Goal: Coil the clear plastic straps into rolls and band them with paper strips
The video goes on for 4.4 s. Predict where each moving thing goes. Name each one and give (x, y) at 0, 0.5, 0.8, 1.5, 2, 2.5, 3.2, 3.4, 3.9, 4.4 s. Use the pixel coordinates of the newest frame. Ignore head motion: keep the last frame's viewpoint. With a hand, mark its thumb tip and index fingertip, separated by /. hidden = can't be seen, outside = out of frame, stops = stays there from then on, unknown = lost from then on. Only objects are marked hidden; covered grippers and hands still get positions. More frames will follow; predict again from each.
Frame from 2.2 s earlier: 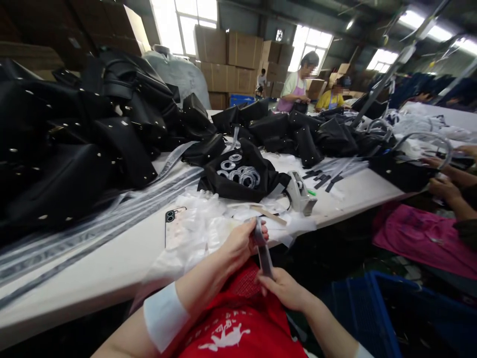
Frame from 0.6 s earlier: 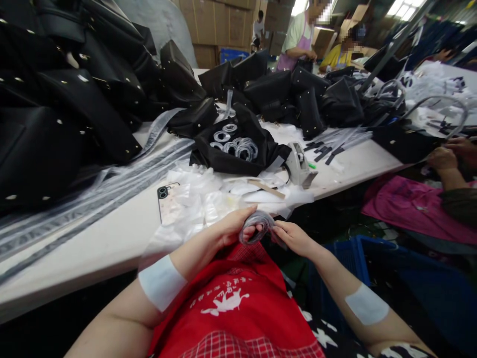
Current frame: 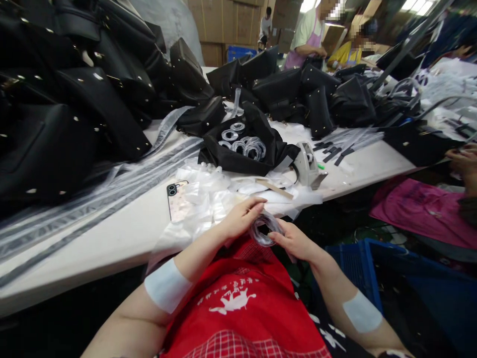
clear plastic-sleeved strap: (266, 229) (265, 220) (274, 257) (259, 271) (258, 269) (258, 269) (257, 268) (255, 268) (255, 263) (255, 263)
tan and white paper strip: (274, 189) (274, 189) (274, 189) (274, 189) (268, 186) (274, 202) (278, 195) (263, 195) (261, 192) (262, 192)
left hand: (266, 208)/(269, 206) (257, 203)/(263, 208) (269, 231)/(274, 231) (263, 253)/(269, 258) (261, 249)/(264, 256) (260, 250)/(263, 257) (260, 251)/(262, 258) (259, 248)/(262, 255) stops
right hand: (267, 233)/(263, 228) (266, 224)/(262, 220) (273, 251)/(266, 251) (258, 273)/(255, 270) (277, 190)/(277, 187) (270, 199)/(270, 201) (274, 196)/(275, 200) (266, 199)/(267, 200) stops

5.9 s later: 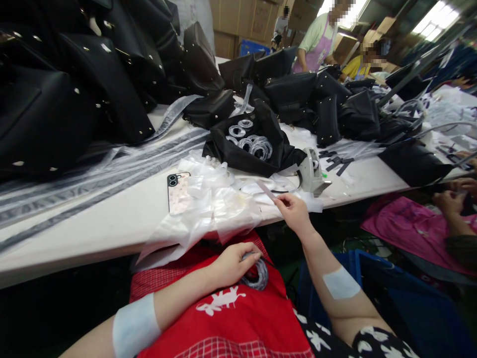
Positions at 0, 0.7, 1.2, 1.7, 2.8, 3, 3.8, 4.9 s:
tan and white paper strip: (269, 194) (256, 257) (255, 255) (256, 258) (255, 262) (255, 263) (248, 253) (263, 252)
tan and white paper strip: hidden hidden hidden hidden (274, 213) (267, 193) (269, 189) (269, 189)
left hand: (261, 254)/(261, 261) (253, 243)/(256, 252) (255, 245)/(257, 253) (257, 246)/(258, 254) (260, 259)/(261, 261) (258, 258)/(259, 260) (257, 243)/(261, 260) (261, 263)/(263, 271)
right hand: (275, 201)/(275, 205) (284, 263)/(273, 263) (286, 258)/(275, 257) (281, 258)/(272, 264) (292, 203)/(284, 211) (286, 184)/(280, 191) (274, 263)/(265, 259) (257, 259)/(262, 260)

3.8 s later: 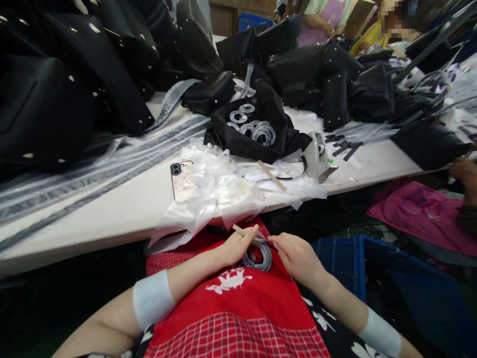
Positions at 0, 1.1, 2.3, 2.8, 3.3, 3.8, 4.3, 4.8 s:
clear plastic-sleeved strap: (257, 254) (260, 260) (263, 250) (258, 249) (260, 232) (267, 223) (270, 219) (272, 217)
tan and white paper strip: (251, 237) (266, 235) (266, 237) (263, 249) (266, 227) (269, 217) stops
left hand: (260, 227)/(264, 243) (264, 245)/(266, 253) (265, 243)/(263, 240) (267, 257)/(262, 243) (271, 228)/(269, 227) (277, 219)/(276, 220) (273, 220)/(273, 214) unknown
right hand: (277, 245)/(268, 242) (261, 242)/(265, 243) (267, 241)/(266, 241) (265, 245)/(263, 246) (275, 237)/(263, 223) (272, 236)/(274, 210) (333, 176)/(333, 167) (334, 157)/(331, 162)

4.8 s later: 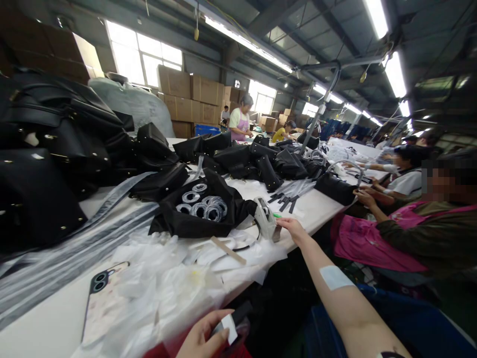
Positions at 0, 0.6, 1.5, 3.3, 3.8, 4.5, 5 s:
clear plastic-sleeved strap: (226, 316) (228, 311) (212, 303) hidden hidden hidden hidden
clear plastic-sleeved strap: (63, 286) (63, 286) (63, 286) outside hidden outside outside
tan and white paper strip: (223, 321) (225, 317) (208, 314) hidden hidden hidden hidden
right hand: (276, 218)/(276, 222) (280, 233)/(280, 237) (213, 326)/(216, 326) (212, 292)/(217, 296) (204, 268)/(200, 274) (328, 289)/(330, 301) outside

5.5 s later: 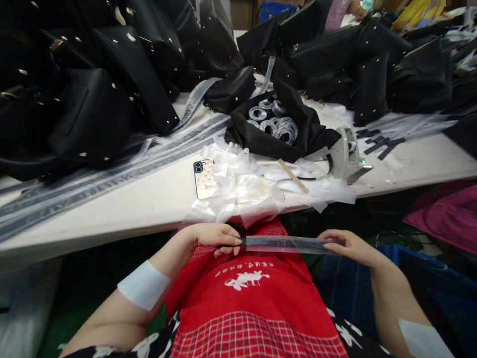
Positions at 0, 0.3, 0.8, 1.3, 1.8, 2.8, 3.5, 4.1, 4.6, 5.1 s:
clear plastic-sleeved strap: (283, 244) (277, 230) (296, 221) (289, 222) (325, 233) (321, 225) (318, 224) (273, 177) (317, 223) (282, 194)
left hand: (243, 244)/(236, 257) (250, 222)/(245, 234) (301, 200)/(308, 198) (278, 181)/(282, 175) (310, 236)/(304, 240) (308, 227)/(297, 244) (294, 211)/(278, 229) (257, 157)/(271, 168) (304, 217)/(286, 234) (268, 171)/(279, 191)
right hand: (323, 247)/(318, 244) (290, 244)/(282, 228) (283, 228)/(271, 245) (288, 239)/(274, 262) (328, 222)/(321, 241) (327, 224)/(321, 215) (332, 226)/(317, 235) (297, 227)/(292, 234) (327, 223)/(313, 232) (312, 223)/(310, 217)

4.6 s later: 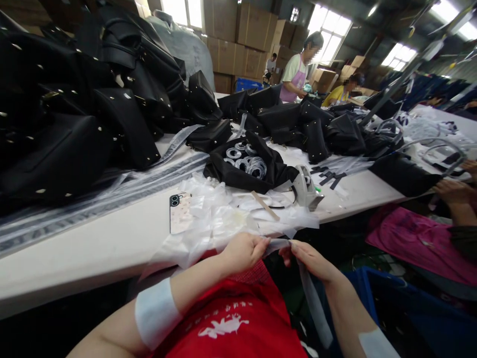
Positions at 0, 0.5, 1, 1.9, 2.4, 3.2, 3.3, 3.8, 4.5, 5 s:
clear plastic-sleeved strap: (278, 246) (251, 223) (263, 220) (262, 240) (258, 240) (252, 293) (247, 294) (243, 293) (240, 290) (239, 292)
tan and white paper strip: (265, 207) (265, 207) (265, 207) (265, 207) (265, 207) (265, 207) (265, 207) (265, 207) (266, 247) (254, 297)
left hand: (271, 243)/(258, 262) (240, 203)/(249, 220) (272, 231)/(267, 233) (255, 217)/(265, 233) (257, 225)/(257, 227) (252, 270)/(260, 274) (248, 271)/(255, 278) (249, 273)/(251, 285) (245, 266)/(251, 275) (246, 270)/(252, 277)
right hand: (292, 247)/(284, 259) (284, 251)/(283, 245) (293, 246)/(278, 259) (269, 238)/(260, 233) (259, 250)/(257, 244) (251, 296)/(251, 293) (249, 297)/(248, 294) (266, 230)/(264, 237) (275, 247)/(283, 258) (249, 294)/(259, 304)

